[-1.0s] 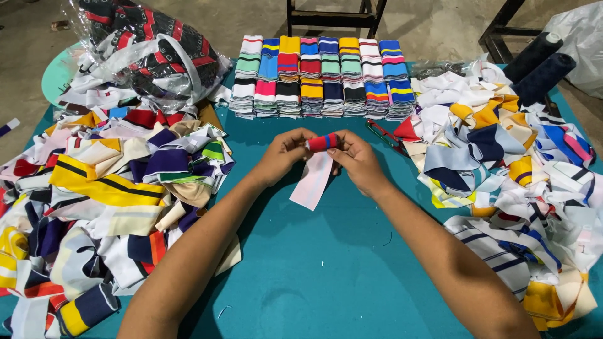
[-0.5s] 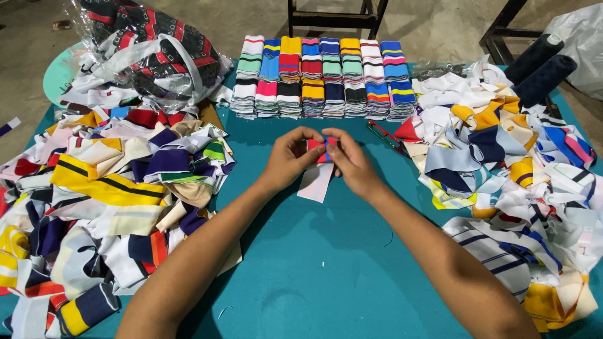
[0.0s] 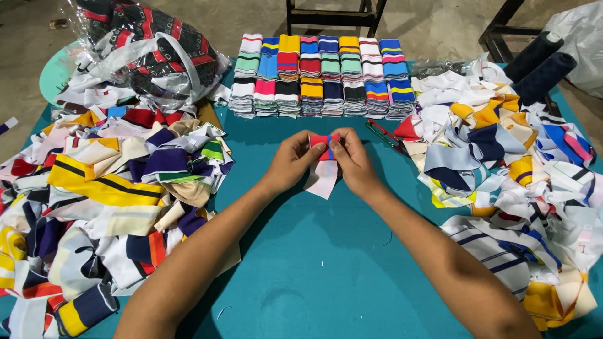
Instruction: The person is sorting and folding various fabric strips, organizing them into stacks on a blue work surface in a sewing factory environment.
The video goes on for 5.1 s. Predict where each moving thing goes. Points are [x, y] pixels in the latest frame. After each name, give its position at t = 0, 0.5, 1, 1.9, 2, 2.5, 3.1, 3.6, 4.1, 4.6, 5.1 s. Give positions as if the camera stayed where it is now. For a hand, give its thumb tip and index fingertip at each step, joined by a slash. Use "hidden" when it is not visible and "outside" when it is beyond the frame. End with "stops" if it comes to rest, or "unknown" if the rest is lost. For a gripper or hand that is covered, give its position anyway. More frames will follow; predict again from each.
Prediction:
red fabric strip with blue stripe: [323, 151] [318, 145] [321, 142] [322, 145] [322, 144] [324, 154] [328, 145] [324, 148] [333, 81] [331, 87] [328, 87]
left hand: [325, 145]/[328, 144] [312, 137]/[319, 137] [319, 148]/[323, 140] [321, 150]/[324, 143] [322, 146]/[323, 141] [313, 134]/[323, 142] [323, 150]/[323, 142] [319, 142]/[321, 128] [317, 144]/[321, 138] stops
right hand: [332, 141]/[328, 141] [334, 141]/[323, 137] [327, 144]/[322, 139] [328, 144]/[328, 139] [325, 147]/[324, 140] [331, 149]/[327, 140] [334, 141]/[333, 137] [327, 150]/[325, 142] [340, 79]/[340, 81] [342, 88]/[339, 92] [333, 78]/[330, 77]

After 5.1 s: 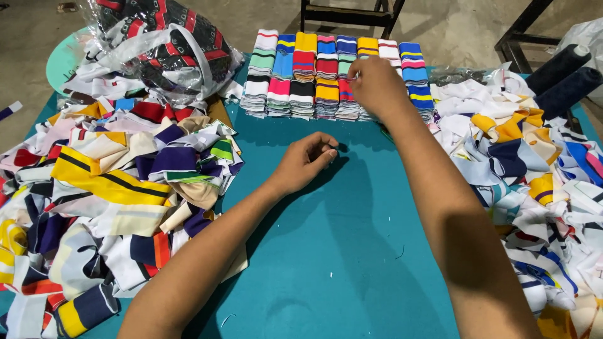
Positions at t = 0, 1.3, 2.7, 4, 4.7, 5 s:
teal fabric strip with white stripe: [493, 194] [496, 162] [365, 186] [337, 147] [350, 164] [343, 155]
left hand: [334, 152]/[338, 148] [336, 154]/[338, 154] [327, 163]/[317, 170] [283, 155]/[273, 148] [275, 164]/[274, 161] [276, 167]/[269, 167]
right hand: [351, 81]/[349, 79] [520, 128]/[526, 125] [345, 165]/[336, 159] [410, 138]/[411, 145] [462, 119]/[458, 132] [444, 128]/[439, 126]

